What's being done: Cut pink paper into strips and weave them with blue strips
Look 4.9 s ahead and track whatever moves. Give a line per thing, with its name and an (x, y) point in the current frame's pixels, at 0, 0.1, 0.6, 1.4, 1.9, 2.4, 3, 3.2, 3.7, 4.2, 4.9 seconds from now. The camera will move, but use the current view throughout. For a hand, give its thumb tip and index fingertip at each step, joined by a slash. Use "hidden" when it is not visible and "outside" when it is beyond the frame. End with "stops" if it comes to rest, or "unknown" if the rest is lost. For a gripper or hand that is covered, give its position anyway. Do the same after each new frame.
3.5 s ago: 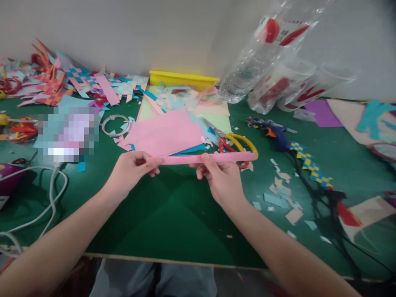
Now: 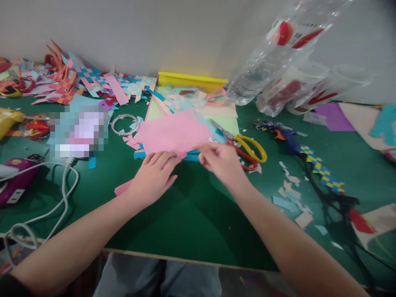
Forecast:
pink paper strip: (152, 172) (152, 171) (147, 180) (137, 174) (138, 176) (139, 177) (141, 177) stops
blue paper strip: (189, 153) (199, 150) (192, 152) (192, 152) (192, 152) (192, 152) (192, 152) (192, 152) (192, 152) (192, 152) hidden
blue paper strip: (187, 158) (187, 158) (193, 174) (187, 169) (185, 155) stops
scissors with red and yellow handles: (236, 144) (236, 144) (235, 143) (227, 172) (241, 160) (225, 158) (210, 169) (210, 170) (208, 170) (213, 171) (208, 174)
left hand: (172, 171)/(183, 159) (169, 170)/(179, 157) (171, 172)/(170, 175) (160, 162)/(163, 163) (163, 166)/(166, 166) (170, 166)/(174, 167) (171, 167)/(175, 166) (172, 168)/(175, 167) (167, 168)/(179, 170) (158, 167)/(180, 171) (164, 167)/(180, 172)
right hand: (198, 143)/(198, 158) (224, 136)/(220, 139) (234, 149)/(239, 142) (238, 181)/(230, 165) (246, 170)/(246, 153) (225, 175)/(230, 152) (218, 182)/(212, 163) (220, 181)/(212, 162) (219, 178)/(208, 161) (224, 180)/(213, 163) (218, 182)/(206, 165)

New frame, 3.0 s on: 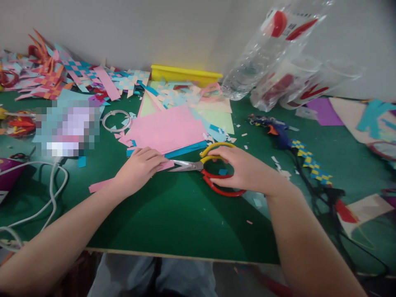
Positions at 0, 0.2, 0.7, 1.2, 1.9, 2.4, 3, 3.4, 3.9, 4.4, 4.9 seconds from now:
pink paper strip: (133, 176) (133, 176) (133, 177) (133, 178) (134, 178) (138, 176) (157, 169) (155, 170) (155, 170) (155, 171) (157, 169)
left hand: (164, 164)/(168, 163) (165, 165)/(168, 165) (160, 165)/(173, 167) (151, 165)/(173, 168) (157, 165)/(174, 169) (167, 169)/(174, 166) (149, 166)/(180, 163) (153, 166)/(178, 163) (153, 166)/(175, 164) (152, 166)/(175, 165) (157, 163)/(175, 159)
right hand: (211, 178)/(205, 159) (213, 177)/(205, 158) (212, 175)/(201, 158) (217, 176)/(206, 159) (211, 178)/(200, 162) (212, 178)/(202, 162) (221, 176)/(212, 161) (214, 176)/(205, 161) stops

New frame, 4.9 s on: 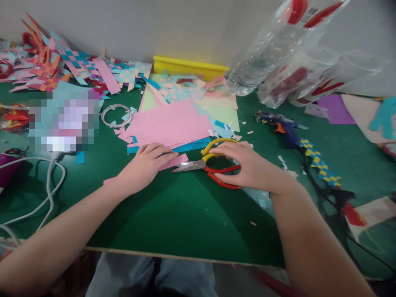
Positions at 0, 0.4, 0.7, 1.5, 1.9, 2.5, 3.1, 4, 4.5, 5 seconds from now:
scissors with red and yellow handles: (205, 164) (201, 164) (201, 164) (197, 168) (196, 166) (204, 164) (204, 164) (199, 164) (201, 166) (209, 164)
left hand: (158, 160)/(177, 156) (158, 160)/(181, 160) (158, 161)/(180, 161) (157, 162)/(180, 161) (160, 158)/(179, 157) (152, 164)/(177, 162) (151, 164)/(177, 162) (152, 164)/(177, 161) (157, 160)/(178, 158) (162, 164)/(164, 159)
right hand: (214, 174)/(206, 157) (210, 173)/(203, 156) (211, 174)/(202, 156) (207, 176)/(197, 160) (207, 176)/(197, 159) (214, 174)/(205, 156) (214, 172)/(203, 155) (208, 171)/(198, 157) (210, 173)/(199, 158) (219, 172)/(210, 157)

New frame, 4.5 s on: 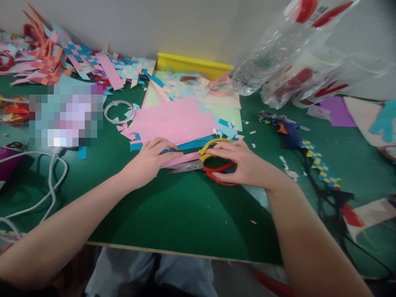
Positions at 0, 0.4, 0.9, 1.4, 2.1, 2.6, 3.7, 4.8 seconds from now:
scissors with red and yellow handles: (203, 164) (211, 162) (232, 146) (239, 148) (209, 166) (214, 166) (208, 164) (201, 164)
left hand: (159, 157)/(180, 156) (165, 161)/(166, 156) (161, 159)/(167, 154) (160, 154)/(162, 149) (168, 158)/(173, 156) (165, 161)/(165, 163) (158, 160)/(185, 161) (163, 162)/(182, 160)
right hand: (212, 172)/(202, 156) (221, 171)/(212, 155) (233, 163)/(234, 143) (237, 164)/(242, 142) (215, 178)/(210, 161) (219, 176)/(214, 160) (216, 176)/(208, 160) (210, 174)/(201, 159)

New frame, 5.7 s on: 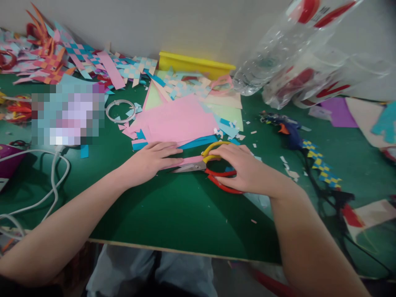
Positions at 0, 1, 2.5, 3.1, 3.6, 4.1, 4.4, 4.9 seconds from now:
left hand: (164, 160)/(183, 162) (167, 158)/(178, 157) (156, 161)/(180, 160) stops

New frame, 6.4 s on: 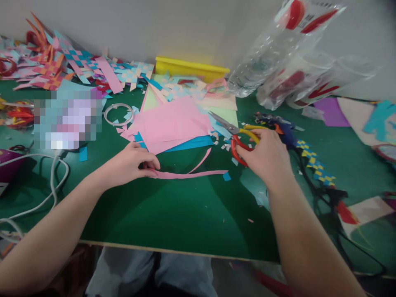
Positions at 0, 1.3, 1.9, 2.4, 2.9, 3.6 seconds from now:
pink paper strip: (186, 176) (186, 187) stops
pink paper strip: (193, 170) (174, 173) stops
pink paper strip: hidden hidden hidden (149, 123) (147, 126) (153, 116)
pink paper sheet: (172, 124) (172, 123) (171, 121) (189, 68) (158, 80) (158, 97)
left hand: (159, 175)/(156, 174) (133, 137)/(134, 125) (129, 135)/(129, 138) (130, 134)/(131, 133) (128, 134)/(130, 132) (118, 123)/(122, 122)
right hand: (235, 145)/(247, 134) (179, 158)/(171, 141) (163, 146)/(157, 145) (214, 54)/(207, 62) (140, 101)/(136, 91) (174, 111)/(176, 114)

